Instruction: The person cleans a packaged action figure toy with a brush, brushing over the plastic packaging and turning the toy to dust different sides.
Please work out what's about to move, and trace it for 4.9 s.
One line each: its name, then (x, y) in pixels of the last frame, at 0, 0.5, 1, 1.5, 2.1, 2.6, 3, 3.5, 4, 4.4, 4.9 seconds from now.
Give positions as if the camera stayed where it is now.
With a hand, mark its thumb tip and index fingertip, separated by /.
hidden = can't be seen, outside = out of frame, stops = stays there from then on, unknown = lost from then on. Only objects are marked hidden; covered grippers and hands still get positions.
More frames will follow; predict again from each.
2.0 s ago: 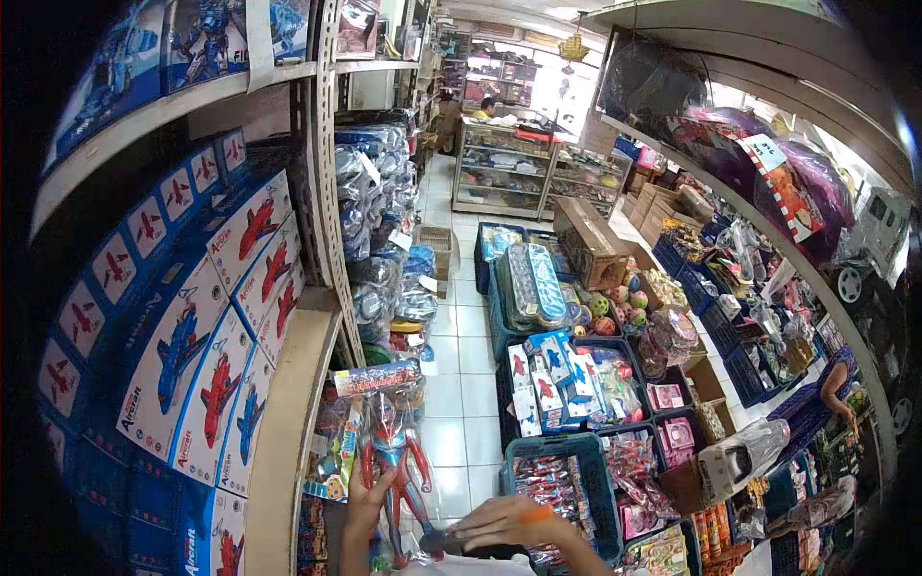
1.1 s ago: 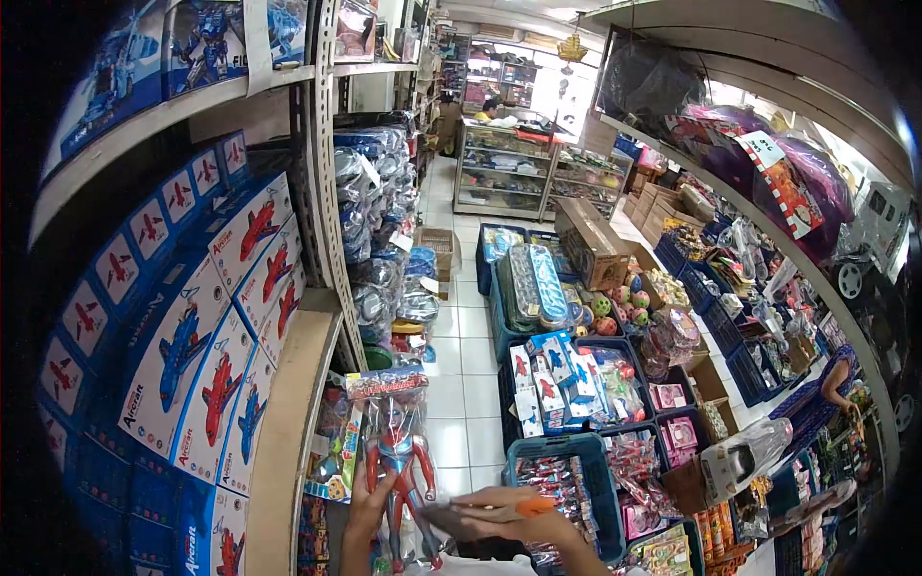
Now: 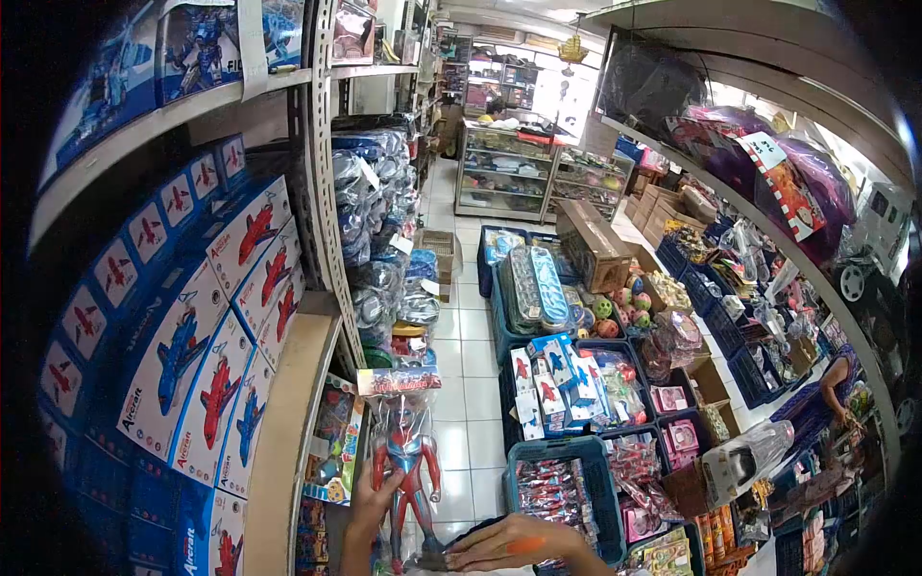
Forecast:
packaged Ultraman action figure: (405, 461) (399, 462) (398, 457) (409, 454) (406, 460) (394, 463) (391, 463) (396, 456) (394, 450) (384, 448) (385, 449)
paintbrush with orange-tipped handle: (475, 553) (467, 556) (470, 544) (482, 522) (485, 558) (468, 535) (467, 547) (468, 523) (464, 540) (463, 546) (454, 546)
left hand: (400, 472)/(392, 456) (396, 473)/(387, 452) (395, 468)/(384, 450) (406, 465)/(396, 448) (401, 470)/(391, 451) (389, 476)/(379, 458) (389, 474)/(379, 456) (391, 471)/(383, 453) (388, 466)/(377, 445) (379, 461)/(371, 441) (381, 465)/(366, 444)
right hand: (478, 568)/(453, 560) (472, 572)/(446, 563) (472, 561)/(445, 551) (478, 540)/(460, 526) (487, 568)/(460, 559) (463, 551)/(444, 544) (470, 552)/(450, 540) (469, 549)/(447, 534) (460, 552)/(443, 537) (465, 559)/(451, 539) (470, 551)/(450, 536)

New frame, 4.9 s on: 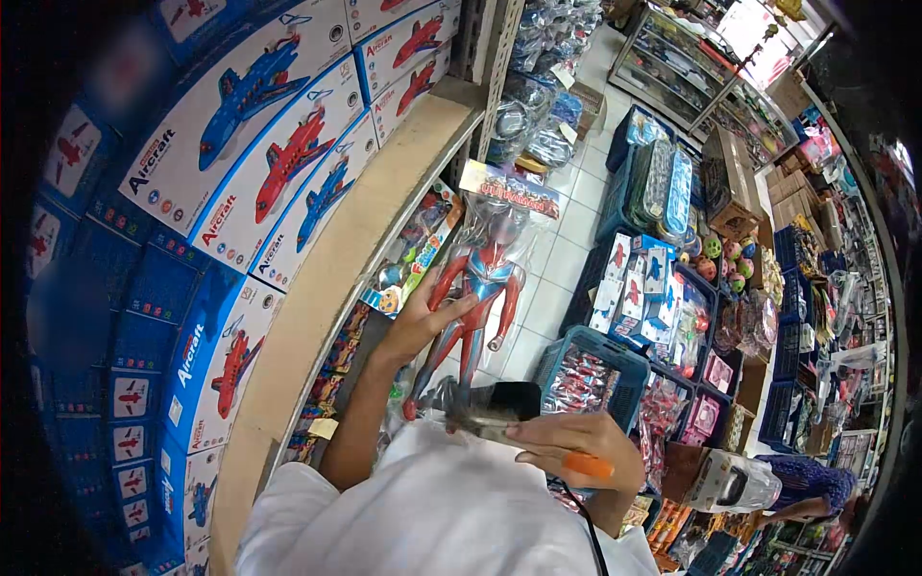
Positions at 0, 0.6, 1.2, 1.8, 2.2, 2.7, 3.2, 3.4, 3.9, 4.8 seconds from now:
packaged Ultraman action figure: (486, 281) (485, 285) (481, 291) (498, 290) (510, 292) (540, 285) (537, 294) (524, 295) (545, 304) (551, 306)
paintbrush with orange-tipped handle: (519, 438) (522, 417) (538, 390) (569, 378) (652, 347) (634, 391) (629, 376) (619, 383) (636, 393) (647, 400)
left hand: (474, 299)/(463, 265) (469, 307)/(462, 268) (466, 315)/(460, 270) (476, 331)/(472, 284) (495, 323)/(492, 274) (532, 325)/(527, 268) (524, 358)/(520, 304) (520, 362)/(518, 319) (539, 365)/(532, 336) (542, 370)/(540, 338)
right hand: (532, 451)/(522, 424) (520, 441)/(519, 415) (520, 414)/(528, 392) (562, 404)/(578, 380) (701, 376)/(687, 351) (655, 397)/(658, 364) (603, 378)/(636, 358) (589, 389)/(617, 356) (620, 399)/(645, 368) (625, 397)/(658, 374)

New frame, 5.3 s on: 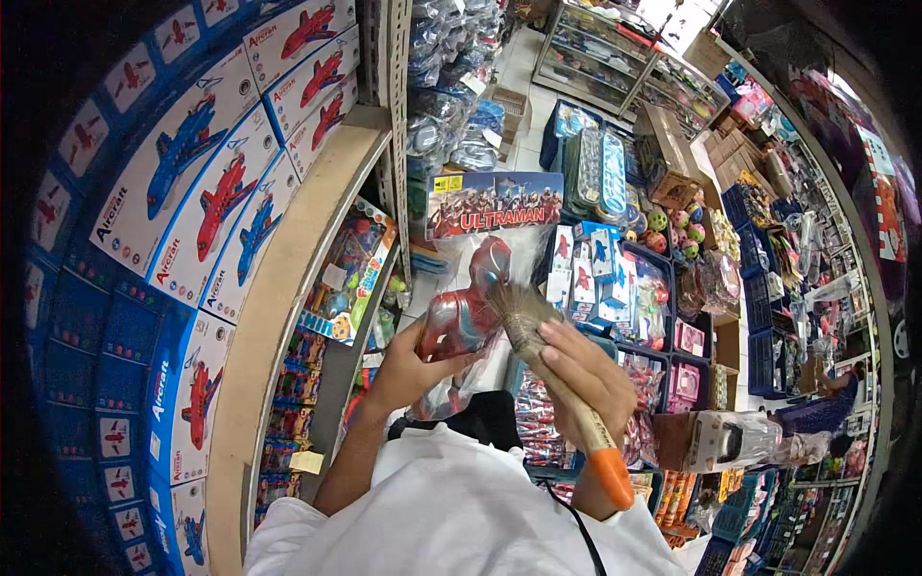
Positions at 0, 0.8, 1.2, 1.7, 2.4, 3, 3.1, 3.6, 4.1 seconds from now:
packaged Ultraman action figure: (473, 298) (471, 292) (466, 291) (462, 289) (452, 303) (451, 311) (452, 314) (444, 303) (442, 299)
paintbrush with orange-tipped handle: (558, 374) (543, 365) (559, 344) (555, 344) (571, 322) (571, 318) (580, 317) (535, 355) (530, 372)
left hand: (471, 363)/(463, 327) (459, 355)/(442, 314) (449, 352)/(430, 308) (441, 350)/(425, 305) (428, 370)/(418, 312) (434, 380)/(419, 321) (434, 383)/(420, 325) (438, 365)/(420, 311) (435, 363)/(414, 306)
right hand: (538, 381)/(539, 352) (524, 366)/(526, 340) (539, 343)/(546, 312) (535, 342)/(543, 315) (544, 319)/(564, 286) (534, 319)/(561, 281) (542, 314)/(572, 277) (502, 368)/(511, 329) (509, 379)/(499, 348)

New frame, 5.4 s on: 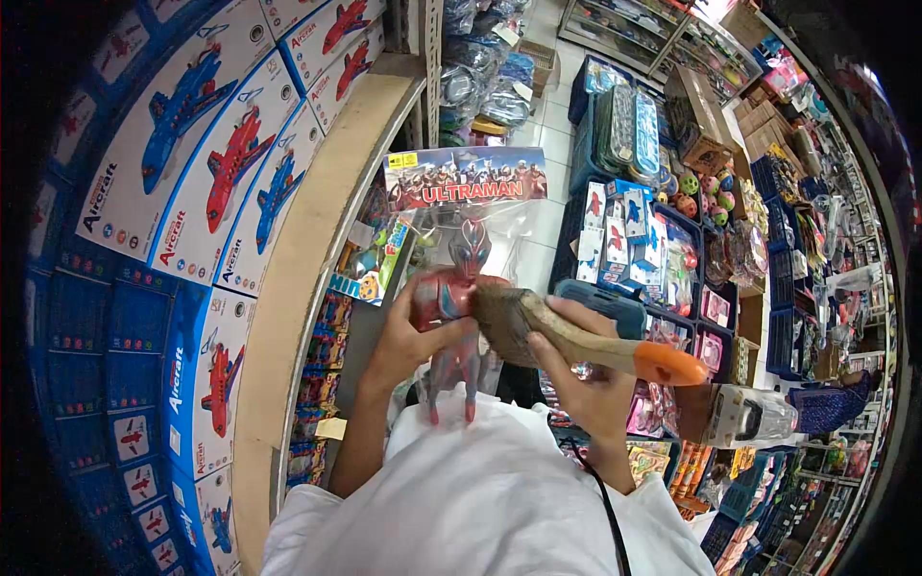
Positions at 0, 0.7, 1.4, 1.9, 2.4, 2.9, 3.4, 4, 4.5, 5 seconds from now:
packaged Ultraman action figure: (458, 279) (453, 281) (462, 279) (457, 266) (472, 274) (477, 272) (480, 267) (472, 291) (458, 283) (459, 289)
paintbrush with orange-tipped handle: (573, 338) (606, 309) (563, 334) (515, 380) (544, 367) (580, 350) (532, 377) (520, 346) (479, 354) (470, 379)
left hand: (470, 326)/(452, 273) (462, 317)/(442, 273) (477, 322)/(458, 271) (465, 317)/(443, 261) (476, 338)/(462, 275) (493, 328)/(471, 272) (484, 325)/(465, 269) (440, 293)/(465, 278) (426, 284)/(468, 276) (420, 277)/(474, 283)
right hand: (532, 345)/(554, 304) (580, 311)/(605, 279) (528, 338)/(535, 301) (493, 382)/(482, 348) (524, 372)/(518, 340) (548, 351)/(561, 320) (509, 379)/(505, 353) (510, 346)/(503, 317) (474, 356)/(460, 334) (471, 381)/(447, 368)

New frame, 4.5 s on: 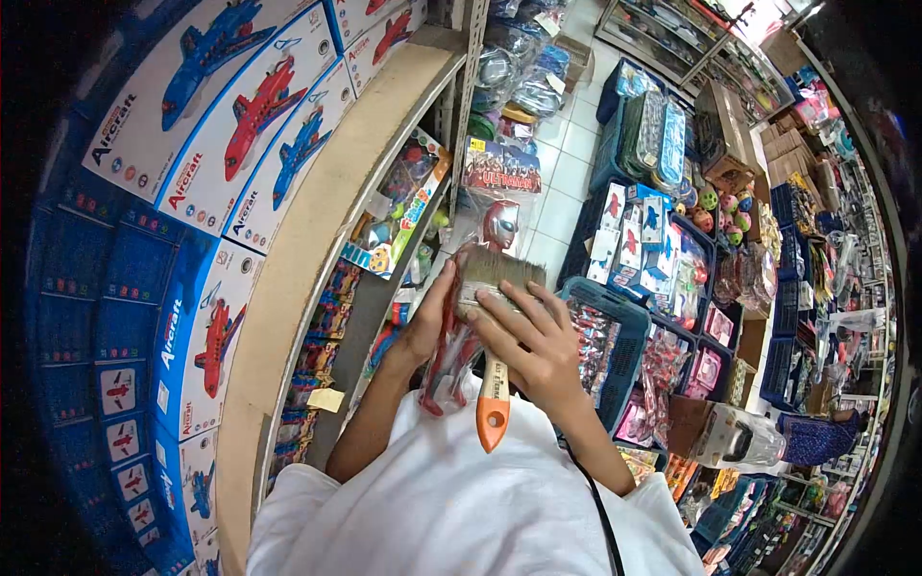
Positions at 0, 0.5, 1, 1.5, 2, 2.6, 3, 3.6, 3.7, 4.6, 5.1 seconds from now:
packaged Ultraman action figure: (480, 264) (479, 269) (473, 275) (475, 277) (474, 272) (477, 268) (465, 272) (457, 273) (458, 270) (462, 259) (446, 227)
paintbrush with orange-tipped handle: (496, 338) (481, 364) (507, 359) (523, 352) (536, 333) (511, 376) (512, 375) (523, 373) (537, 341) (542, 348) (590, 339)
left hand: (447, 260)/(490, 257) (442, 252)/(495, 266) (441, 257)/(467, 254) (456, 270)/(464, 253) (457, 267)/(464, 249) (472, 280)/(466, 254) (458, 284)/(450, 254) (451, 288)/(442, 254) (450, 286)/(441, 254) (447, 263)/(441, 232) (429, 218)/(427, 200)
right hand: (489, 340)/(479, 316) (481, 366)/(460, 349) (500, 363)/(485, 338) (513, 361)/(500, 332) (525, 348)/(514, 319) (520, 387)/(497, 354) (509, 386)/(483, 371) (516, 372)/(504, 359) (520, 358)/(512, 341) (526, 354)/(523, 342) (578, 328)/(568, 322)

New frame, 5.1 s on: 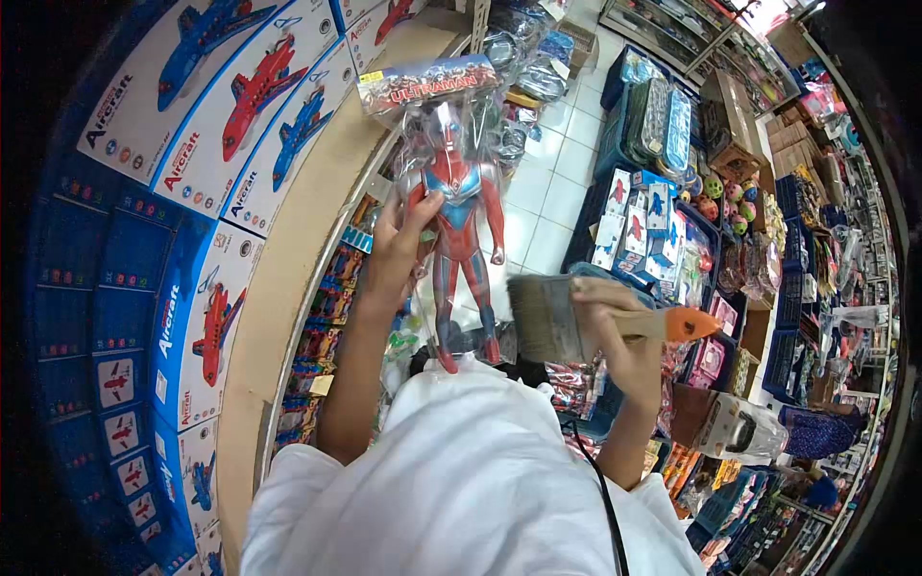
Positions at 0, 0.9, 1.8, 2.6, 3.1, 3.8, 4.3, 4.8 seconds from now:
packaged Ultraman action figure: (451, 206) (515, 121) (497, 120) (503, 121) (504, 125) (486, 121) (481, 123) (503, 113)
paintbrush with orange-tipped handle: (601, 321) (586, 337) (577, 326) (538, 351) (531, 356) (566, 343) (568, 338) (550, 355)
left hand: (434, 196)/(431, 179) (484, 72)/(493, 75) (486, 91)/(477, 77) (480, 82)/(474, 71) (488, 91)/(474, 72) (462, 89)/(452, 77) (464, 95)/(456, 87) (480, 74)/(472, 64)
right hand: (588, 310)/(578, 304) (573, 307)/(578, 280) (548, 303)/(556, 278) (515, 355)/(509, 292) (524, 321)/(512, 296) (577, 301)/(563, 274) (572, 292)/(558, 275) (531, 318)/(524, 315)

